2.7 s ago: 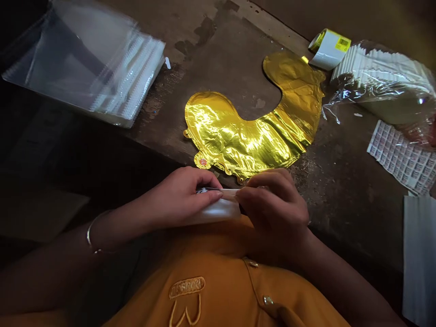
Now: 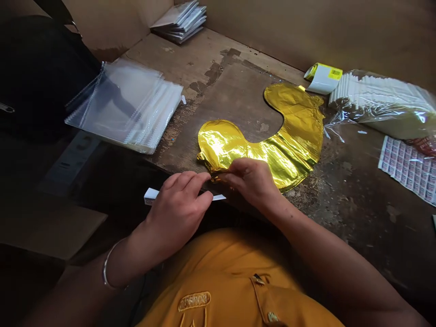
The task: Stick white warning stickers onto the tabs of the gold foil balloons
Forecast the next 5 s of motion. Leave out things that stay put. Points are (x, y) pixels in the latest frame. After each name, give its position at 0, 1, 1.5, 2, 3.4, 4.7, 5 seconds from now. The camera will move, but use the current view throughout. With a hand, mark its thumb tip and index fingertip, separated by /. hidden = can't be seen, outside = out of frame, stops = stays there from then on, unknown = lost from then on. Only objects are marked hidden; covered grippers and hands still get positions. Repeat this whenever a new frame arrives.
white sticker backing strip: (153, 196) (218, 196) (221, 195) (229, 216) (205, 227) (209, 219) (214, 202)
gold foil balloon: (276, 154) (257, 145) (296, 111) stops
left hand: (205, 199)/(207, 200) (216, 189)/(217, 195) (218, 187)/(217, 193) (227, 206)/(225, 207) (216, 214)/(217, 219) (211, 209)/(212, 213) (205, 200)/(206, 204)
right hand: (221, 174)/(230, 180) (282, 140)/(282, 141) (303, 131)/(302, 132) (235, 213)/(233, 210) (230, 211)/(226, 202) (235, 203)/(233, 207) (235, 167)/(237, 171)

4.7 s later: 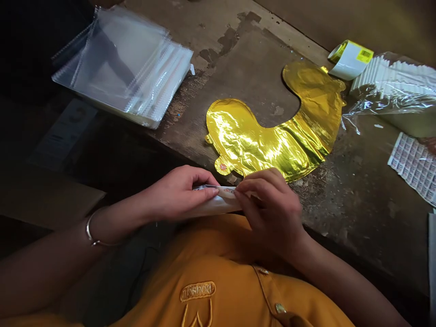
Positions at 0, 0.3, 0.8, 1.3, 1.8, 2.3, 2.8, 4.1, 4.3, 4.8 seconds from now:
white sticker backing strip: (217, 202) (221, 186) (177, 161) (177, 159) (177, 159) (221, 182) (229, 190) (230, 191) (233, 194) (226, 199)
gold foil balloon: (285, 145) (285, 145) (285, 145) (285, 145) (285, 145) (285, 145) (287, 138) (321, 88) (323, 97) (318, 95)
left hand: (219, 192)/(218, 196) (212, 183)/(212, 187) (214, 183)/(215, 184) (215, 180)/(216, 183) (217, 180)/(219, 181) (208, 176)/(209, 178) (223, 181)/(224, 181) (224, 181)/(220, 185) (226, 183)/(222, 187) (222, 194)/(223, 174)
right hand: (246, 187)/(244, 190) (247, 150)/(249, 155) (236, 155)/(235, 159) (235, 155)/(234, 159) (245, 147)/(252, 140) (234, 164)/(230, 167) (241, 139)/(246, 157) (309, 113)/(311, 116) (308, 126)/(310, 121) (237, 194)/(236, 201)

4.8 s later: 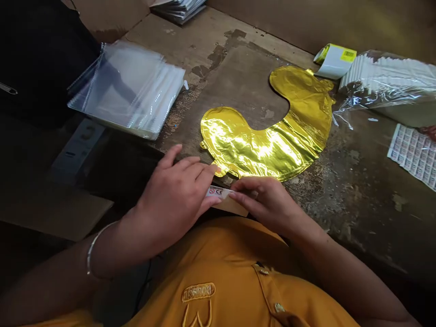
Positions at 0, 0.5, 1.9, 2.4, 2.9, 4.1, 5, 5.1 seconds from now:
white sticker backing strip: (221, 199) (216, 200) (206, 205) (205, 205) (218, 192) (219, 189) (171, 173) (170, 173)
left hand: (217, 194)/(217, 176) (218, 195)/(215, 197) (223, 190)/(221, 192) (220, 190)/(219, 191) (213, 189)/(213, 192) (211, 185)/(216, 189) stops
right hand: (231, 193)/(231, 200) (235, 197)/(235, 200) (231, 198)/(222, 195) (231, 195)/(222, 190) (247, 175)/(246, 175) (229, 158)/(229, 163) (240, 152)/(246, 147) (243, 156)/(239, 149)

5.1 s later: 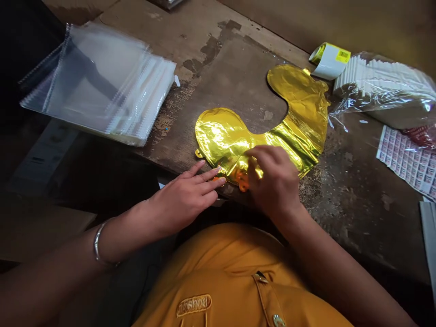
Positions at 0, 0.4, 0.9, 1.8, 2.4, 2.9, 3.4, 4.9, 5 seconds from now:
white sticker backing strip: (162, 185) (219, 204) (234, 204) (236, 204) (246, 215) (230, 210) (224, 213) stops
gold foil balloon: (276, 141) (276, 141) (283, 142) (310, 97) (303, 96) stops
left hand: (209, 197)/(215, 199) (203, 199)/(204, 203) (221, 192)/(219, 194) (225, 190)/(223, 197) (230, 197)/(231, 203) (225, 198)/(221, 195) (230, 200)/(230, 202) (212, 195)/(217, 196) (211, 195)/(216, 196)
right hand: (244, 163)/(239, 155) (231, 178)/(221, 173) (237, 148)/(247, 168) (367, 66)/(353, 63) (265, 178)/(257, 166) (251, 201)/(248, 189) (234, 201)/(231, 195) (229, 163)/(230, 168) (229, 165)/(229, 169)

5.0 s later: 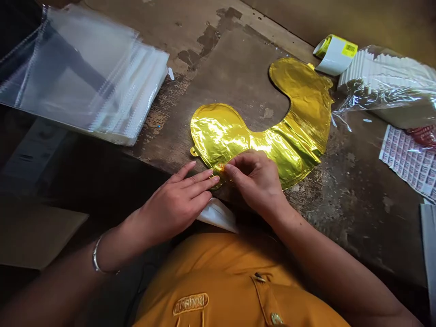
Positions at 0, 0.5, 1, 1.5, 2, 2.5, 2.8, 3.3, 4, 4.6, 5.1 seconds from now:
white sticker backing strip: (218, 216) (217, 216) (218, 216) (217, 217) (222, 217) (224, 220) (226, 220) (228, 218) (228, 212) (220, 221) (218, 222)
gold foil balloon: (278, 145) (278, 145) (278, 145) (278, 145) (284, 148) (288, 145) (275, 148) (309, 95) stops
left hand: (206, 199)/(213, 200) (206, 199)/(213, 200) (206, 199)/(212, 199) (206, 200)/(210, 199) (206, 197)/(208, 195) (226, 201)/(224, 200) (224, 200)/(219, 202) (222, 198)/(221, 203) (228, 203)/(225, 203) (226, 209)/(223, 210) (224, 206)/(222, 210)
right hand: (227, 167)/(226, 171) (223, 168)/(223, 171) (223, 167)/(222, 171) (227, 182)/(219, 174) (221, 170)/(234, 179) (236, 143)/(241, 162) (241, 180)/(234, 172) (362, 76)/(350, 80) (240, 213)/(241, 214) (227, 204)/(224, 203) (231, 210)/(222, 207)

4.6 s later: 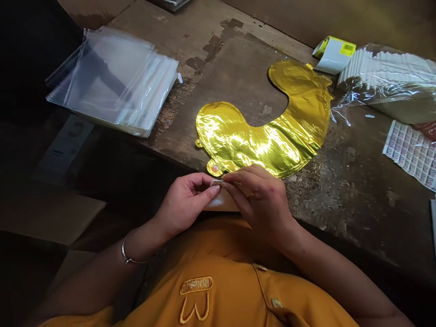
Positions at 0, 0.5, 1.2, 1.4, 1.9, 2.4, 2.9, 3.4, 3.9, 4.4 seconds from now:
white sticker backing strip: (219, 198) (217, 199) (218, 196) (219, 195) (230, 212) (221, 198) stops
left hand: (224, 188)/(222, 190) (223, 184)/(221, 191) (219, 182)/(223, 190) (218, 180)/(222, 190) (212, 195)/(215, 198) (209, 190)/(213, 192) (209, 189)/(213, 191) (209, 189)/(214, 191) (207, 189)/(210, 191) (205, 188)/(208, 189)
right hand: (225, 183)/(223, 184) (229, 190)/(221, 186) (225, 183)/(223, 185) (226, 188)/(221, 184) (260, 149)/(260, 150) (228, 155)/(228, 160) (225, 156)/(226, 160) (224, 157)/(225, 162) (225, 171)/(223, 160) (229, 158)/(233, 167)

